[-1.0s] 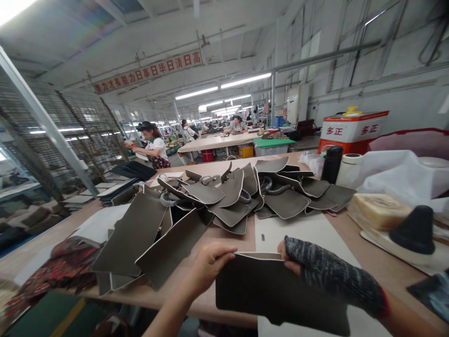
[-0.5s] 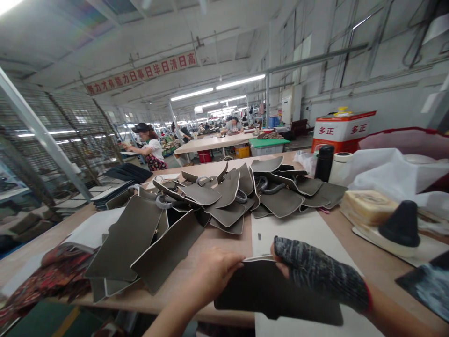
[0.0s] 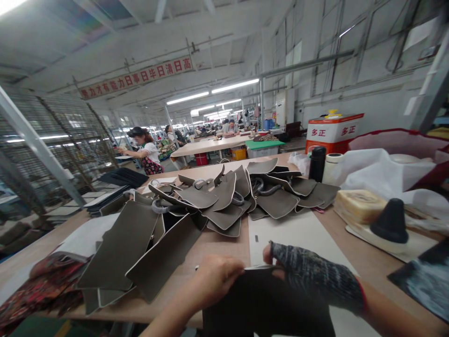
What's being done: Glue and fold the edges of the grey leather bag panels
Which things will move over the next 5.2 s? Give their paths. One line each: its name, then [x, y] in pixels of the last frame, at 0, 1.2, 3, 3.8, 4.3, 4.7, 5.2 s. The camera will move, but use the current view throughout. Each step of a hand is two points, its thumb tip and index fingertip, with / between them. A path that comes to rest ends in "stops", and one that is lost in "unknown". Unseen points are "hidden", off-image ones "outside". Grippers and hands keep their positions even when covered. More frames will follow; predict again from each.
grey leather bag panel: hidden hidden hidden [288, 179] [287, 178] [262, 248] [245, 268]
left hand: [237, 273]/[239, 279] [258, 271]/[260, 284] [262, 228]/[259, 216] unknown
right hand: [280, 270]/[269, 264] [271, 264]/[266, 266] unknown

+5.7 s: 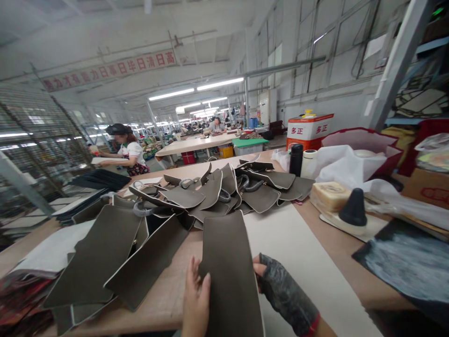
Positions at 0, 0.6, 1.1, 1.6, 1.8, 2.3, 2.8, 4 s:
grey leather bag panel: [230, 276] [231, 285] [223, 278] [229, 283] [221, 279] [218, 277] [240, 277] [240, 296]
left hand: [208, 274]/[198, 259] [237, 273]/[229, 281] [221, 266]/[220, 279] [220, 261]/[221, 272] [219, 260]/[220, 272] [223, 260]/[226, 265] [202, 268]/[209, 261] [217, 270]/[220, 283]
right hand: [249, 267]/[250, 276] [234, 277]/[237, 285] [243, 260]/[245, 262] [239, 270]/[235, 265] [242, 279]/[244, 260] [248, 263]/[240, 255] [251, 243]/[247, 238] [246, 254]/[232, 239]

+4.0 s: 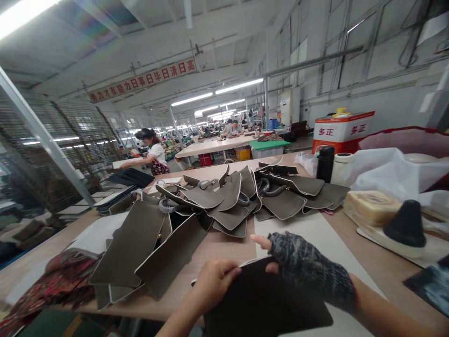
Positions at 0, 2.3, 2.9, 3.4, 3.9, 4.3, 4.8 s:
grey leather bag panel: [283, 204] [283, 204] [283, 204] [275, 204] [252, 249] [252, 264] [252, 268]

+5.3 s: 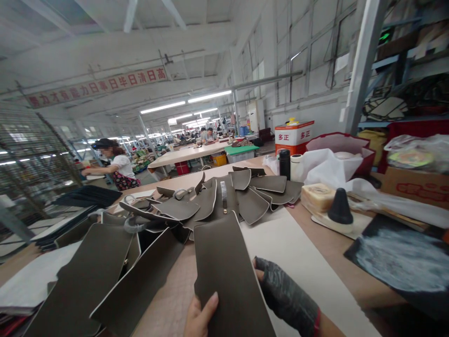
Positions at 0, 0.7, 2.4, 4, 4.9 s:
grey leather bag panel: [228, 278] [229, 277] [235, 281] [244, 289] hidden
left hand: [216, 293]/[211, 279] [216, 291]/[210, 276] [220, 298]/[211, 283] [224, 280]/[222, 270] unknown
right hand: [248, 273]/[245, 280] [253, 264]/[253, 277] [243, 257]/[244, 265] [264, 279]/[263, 293] [271, 216]/[274, 218]

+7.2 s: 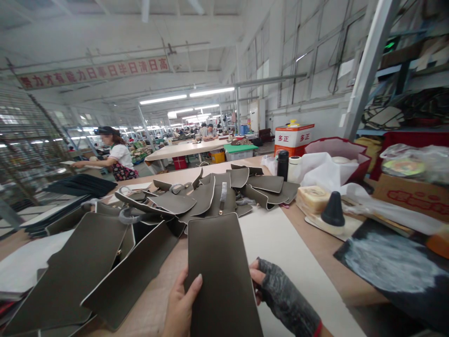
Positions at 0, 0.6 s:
grey leather bag panel: [221, 276] [227, 285]
left hand: [202, 275]/[194, 261] [220, 269]/[216, 267]
right hand: [247, 270]/[249, 284] [234, 273]/[239, 280]

